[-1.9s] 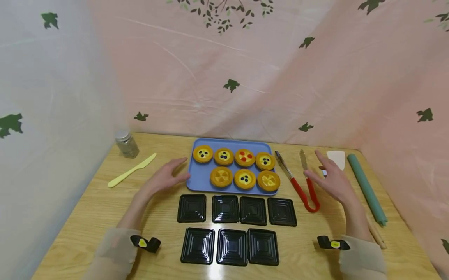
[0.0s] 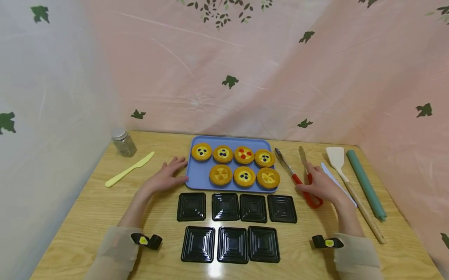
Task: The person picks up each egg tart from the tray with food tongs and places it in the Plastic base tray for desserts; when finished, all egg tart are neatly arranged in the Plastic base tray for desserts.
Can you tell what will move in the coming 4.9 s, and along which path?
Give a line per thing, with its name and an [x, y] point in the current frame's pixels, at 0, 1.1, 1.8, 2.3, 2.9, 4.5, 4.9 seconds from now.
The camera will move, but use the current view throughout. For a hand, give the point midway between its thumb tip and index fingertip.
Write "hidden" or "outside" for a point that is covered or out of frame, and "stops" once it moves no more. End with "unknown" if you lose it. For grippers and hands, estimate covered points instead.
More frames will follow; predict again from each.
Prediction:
metal food tongs with red handles: [301, 180] [303, 149] [274, 144] [246, 141] [231, 143] [228, 146] [228, 146]
right hand: [301, 174] [309, 151] [279, 148] [249, 142] [238, 147] [234, 149] [235, 149]

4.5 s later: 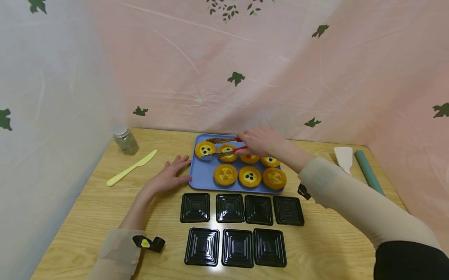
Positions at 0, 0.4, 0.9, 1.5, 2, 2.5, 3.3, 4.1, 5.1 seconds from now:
metal food tongs with red handles: [234, 145] [234, 145] [233, 146] [232, 146] [232, 146] [233, 144] [243, 169] [232, 191] [231, 192]
egg tart with three blueberries: [206, 151] [206, 151] [206, 151] [206, 151] [205, 150] [205, 147] [206, 175] [194, 204] [196, 206]
right hand: [240, 148] [240, 149] [239, 149] [238, 149] [239, 150] [241, 148] [250, 171] [237, 192] [238, 194]

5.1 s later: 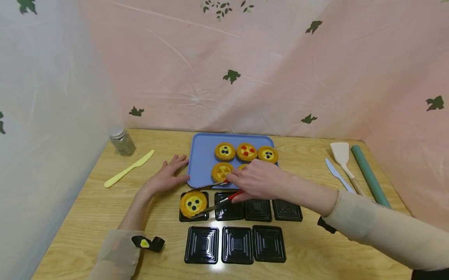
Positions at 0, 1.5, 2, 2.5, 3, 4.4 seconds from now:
metal food tongs with red handles: [229, 190] [230, 190] [230, 189] [230, 189] [231, 187] [258, 144]
right hand: [235, 192] [237, 191] [236, 191] [237, 192] [236, 189] [262, 148]

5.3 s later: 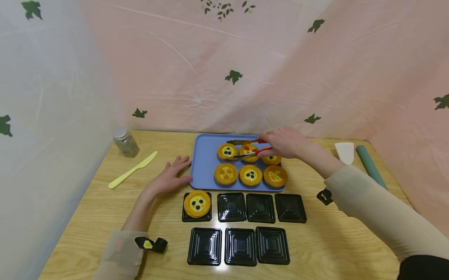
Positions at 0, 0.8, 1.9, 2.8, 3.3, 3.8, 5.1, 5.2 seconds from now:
metal food tongs with red handles: [257, 147] [256, 148] [256, 147] [257, 144] [263, 134] [273, 158] [273, 191] [272, 191]
egg tart with three clustered blueberries: [227, 152] [227, 152] [228, 152] [227, 149] [228, 141] [233, 167] [235, 202] [234, 202]
right hand: [263, 150] [262, 150] [261, 149] [262, 147] [269, 139] [277, 161] [276, 193] [276, 194]

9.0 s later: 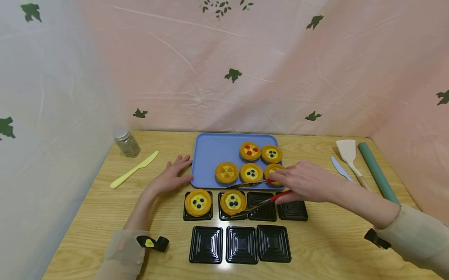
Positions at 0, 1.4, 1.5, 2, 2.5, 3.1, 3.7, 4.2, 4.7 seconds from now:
metal food tongs with red handles: [269, 190] [283, 143] [283, 143] [281, 145] stops
right hand: [274, 193] [288, 147] [288, 147] [286, 149] stops

